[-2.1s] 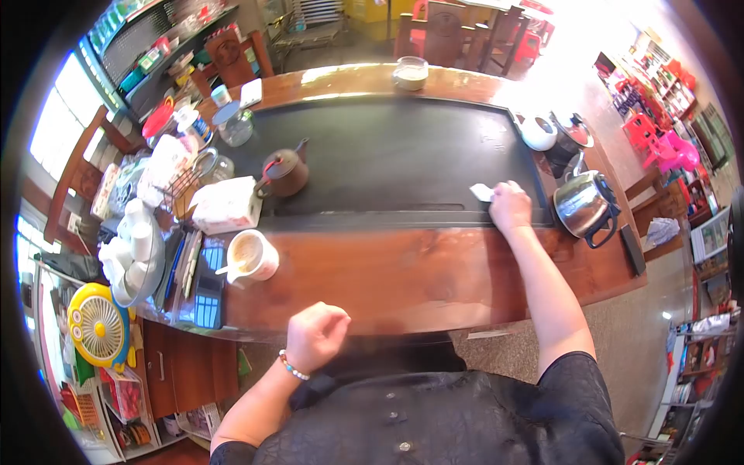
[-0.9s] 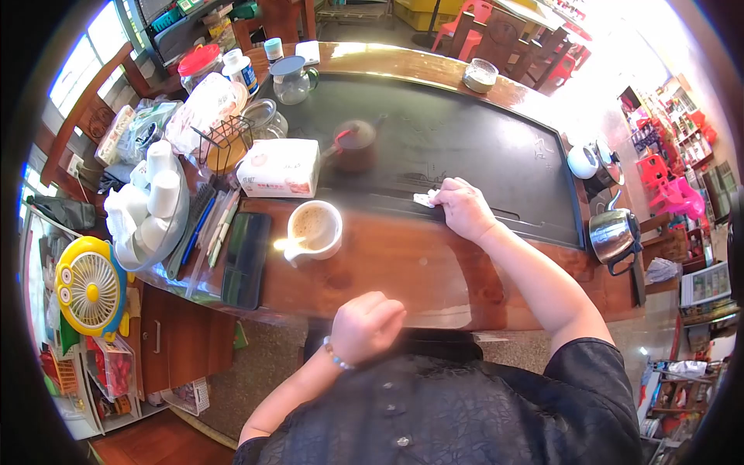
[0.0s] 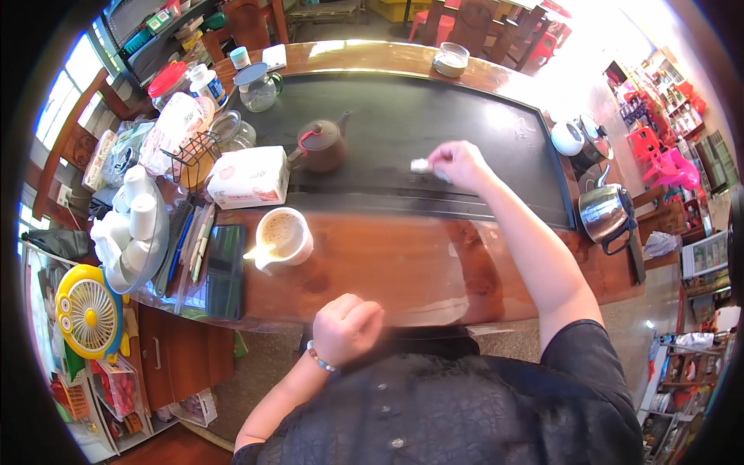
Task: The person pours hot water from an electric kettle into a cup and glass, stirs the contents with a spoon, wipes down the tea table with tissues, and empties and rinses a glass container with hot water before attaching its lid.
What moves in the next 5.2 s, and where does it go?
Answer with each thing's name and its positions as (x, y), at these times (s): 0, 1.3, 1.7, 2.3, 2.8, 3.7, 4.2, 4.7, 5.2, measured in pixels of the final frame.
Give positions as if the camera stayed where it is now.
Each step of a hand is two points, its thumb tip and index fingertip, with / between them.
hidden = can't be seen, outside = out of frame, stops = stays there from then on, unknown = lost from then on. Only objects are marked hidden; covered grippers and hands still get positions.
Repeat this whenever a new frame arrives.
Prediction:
small white tissue: (422, 166) (455, 219) (458, 244) (475, 184) (507, 220) (518, 272) (268, 349) (287, 309) (290, 303)
left hand: (376, 309)/(375, 311) (379, 305)/(379, 309) (379, 308)/(379, 308) (379, 305)/(380, 307) (379, 301)/(379, 305) (302, 340)/(303, 345) (281, 353)/(265, 334) (285, 310)/(286, 303) (290, 306)/(290, 290)
right hand: (438, 168)/(431, 168) (466, 208)/(458, 212) (469, 251)/(461, 244) (483, 187)/(477, 190) (513, 214)/(506, 216) (524, 274)/(523, 271) (273, 349)/(274, 341) (272, 142)/(277, 137) (232, 149)/(217, 122)

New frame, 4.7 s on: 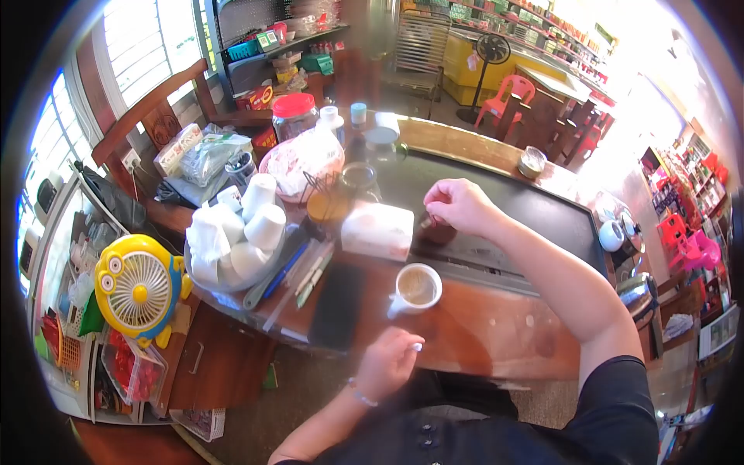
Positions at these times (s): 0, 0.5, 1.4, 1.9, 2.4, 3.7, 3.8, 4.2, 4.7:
clear glass teapot with glass handle: (359, 186) (351, 183) (394, 168) (522, 226) (576, 350) (593, 350) (593, 350) (588, 350) (620, 418)
round dark-rimmed teapot lid: (358, 176) (352, 173) (395, 147) (534, 204) (589, 337) (620, 316) (622, 312) (564, 284) (558, 301)
left hand: (413, 347)/(419, 341) (411, 345)/(419, 332) (412, 343)/(417, 334) (434, 374)/(438, 375) (564, 356)/(578, 320) (606, 310)/(607, 296) (618, 310)/(617, 305) (561, 288)/(557, 284) (552, 308)/(550, 303)
right hand: (430, 209)/(429, 205) (361, 198)/(345, 168) (397, 166)/(395, 138) (535, 227)/(532, 194) (584, 359)/(589, 320) (636, 297)/(611, 307) (635, 297)/(614, 308) (580, 372)/(579, 373) (620, 432)/(611, 445)

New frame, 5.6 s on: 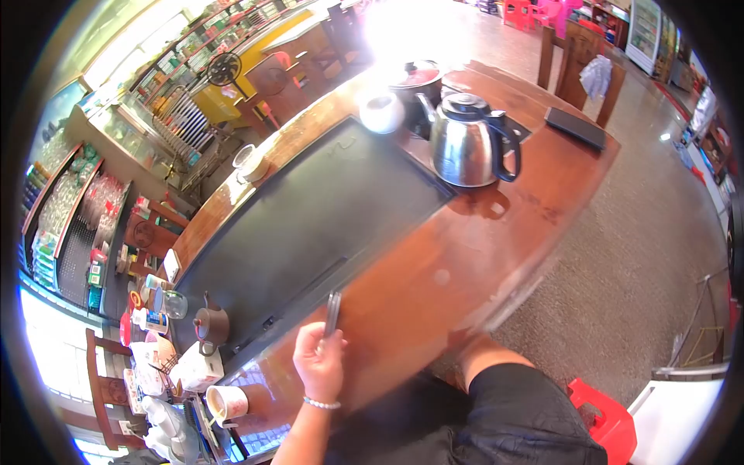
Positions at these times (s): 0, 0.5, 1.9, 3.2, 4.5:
clear glass teapot with glass handle: hidden hidden (398, 266) (328, 214) (328, 214)
round dark-rimmed teapot lid: (332, 314) (335, 314) (313, 318) stops
stainless steel electric kettle: (468, 141) (468, 141) (468, 141) (463, 145) (405, 148)
left hand: (338, 332)/(331, 329) (339, 332)/(334, 332) (316, 330)/(316, 329) stops
right hand: (433, 291)/(436, 296) (433, 298)/(435, 302) (467, 246)/(467, 266) (518, 125)/(503, 141) (392, 76)/(412, 92)

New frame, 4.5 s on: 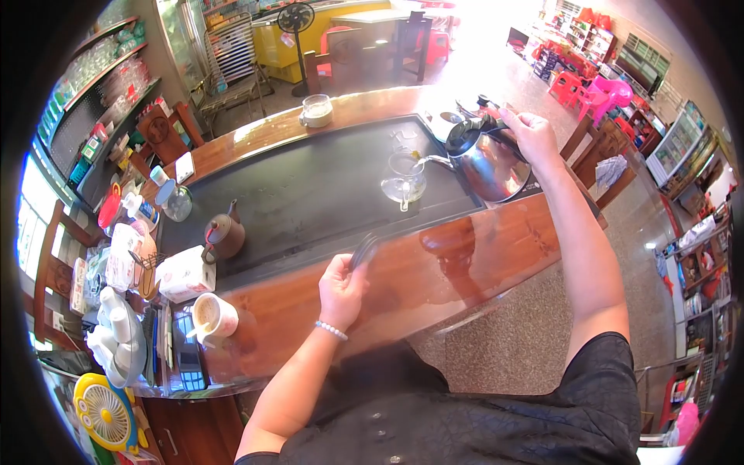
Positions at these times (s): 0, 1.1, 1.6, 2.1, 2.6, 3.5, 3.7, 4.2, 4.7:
clear glass teapot with glass handle: (403, 179) (403, 179) (403, 179) (403, 179) (407, 175) (426, 159) (443, 170) (544, 357) (452, 316)
stainless steel electric kettle: (488, 159) (488, 155) (499, 182) (509, 183) stops
right hand: (502, 112)/(505, 128) (502, 106)/(505, 125) (541, 169)/(539, 177) (550, 174)/(552, 180) (404, 189)/(408, 197) (450, 171)/(446, 180) (471, 182)/(469, 191) (565, 353)/(559, 357) (461, 308)/(456, 310)

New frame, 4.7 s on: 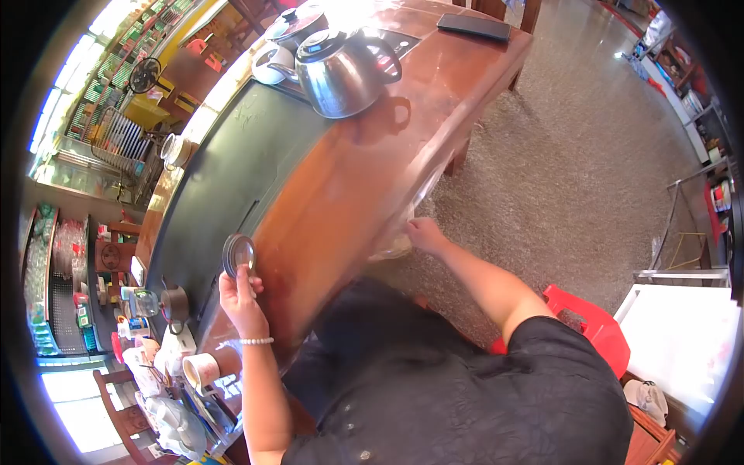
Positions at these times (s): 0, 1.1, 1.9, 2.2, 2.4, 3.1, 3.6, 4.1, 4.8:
clear glass teapot with glass handle: (393, 242) (421, 247) (248, 180) (226, 160) (234, 157) stops
stainless steel electric kettle: (341, 74) (341, 74) (341, 74) (341, 74) (341, 74) (341, 74) (322, 81) (282, 100) (293, 86)
right hand: (404, 225)/(403, 228) (444, 240)/(445, 243) (322, 145)/(326, 163) (260, 151)/(263, 162) (261, 148)/(267, 158) (347, 38)/(366, 33) (349, 33)/(355, 44) (259, 48)/(276, 58) (258, 45)/(285, 45)

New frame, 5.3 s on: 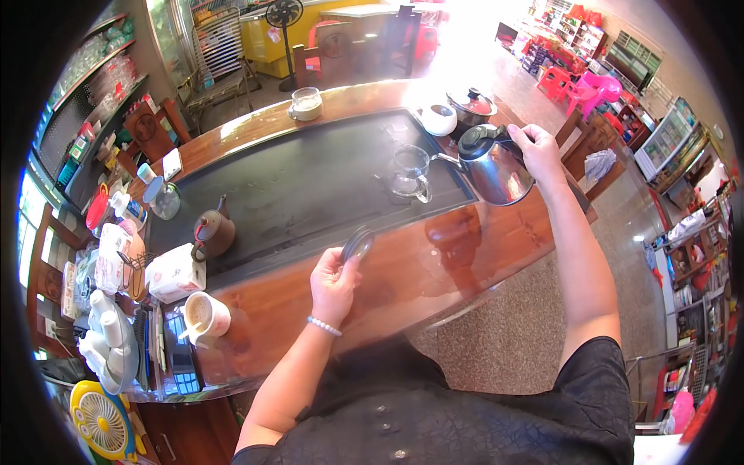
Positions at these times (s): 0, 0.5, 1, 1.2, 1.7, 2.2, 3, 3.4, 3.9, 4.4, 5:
round dark-rimmed teapot lid: (357, 245) (357, 247) (357, 246) (357, 246) (357, 246) (357, 246) (356, 246) (357, 245) (355, 249) (397, 138) (420, 152)
stainless steel electric kettle: (495, 165) (485, 166) (483, 166) (482, 166) (479, 158) (495, 159) (471, 147) (482, 159) (478, 168) (512, 201) (528, 186)
left hand: (356, 256)/(354, 256) (357, 257)/(355, 257) (357, 257)/(355, 257) (356, 256)/(355, 257) (356, 256)/(354, 257) (356, 256)/(355, 257) (356, 256)/(355, 255) (356, 257)/(356, 255) (348, 262)/(347, 261) (393, 157)/(388, 153) (414, 171)/(410, 148)
right hand: (509, 127)/(512, 140) (503, 124)/(505, 139) (500, 125)/(500, 138) (496, 125)/(497, 136) (492, 111)/(496, 126) (501, 116)/(509, 125) (478, 104)/(487, 117) (487, 110)/(495, 124) (517, 138)/(517, 150) (555, 193)/(551, 199) (525, 194)/(530, 182)

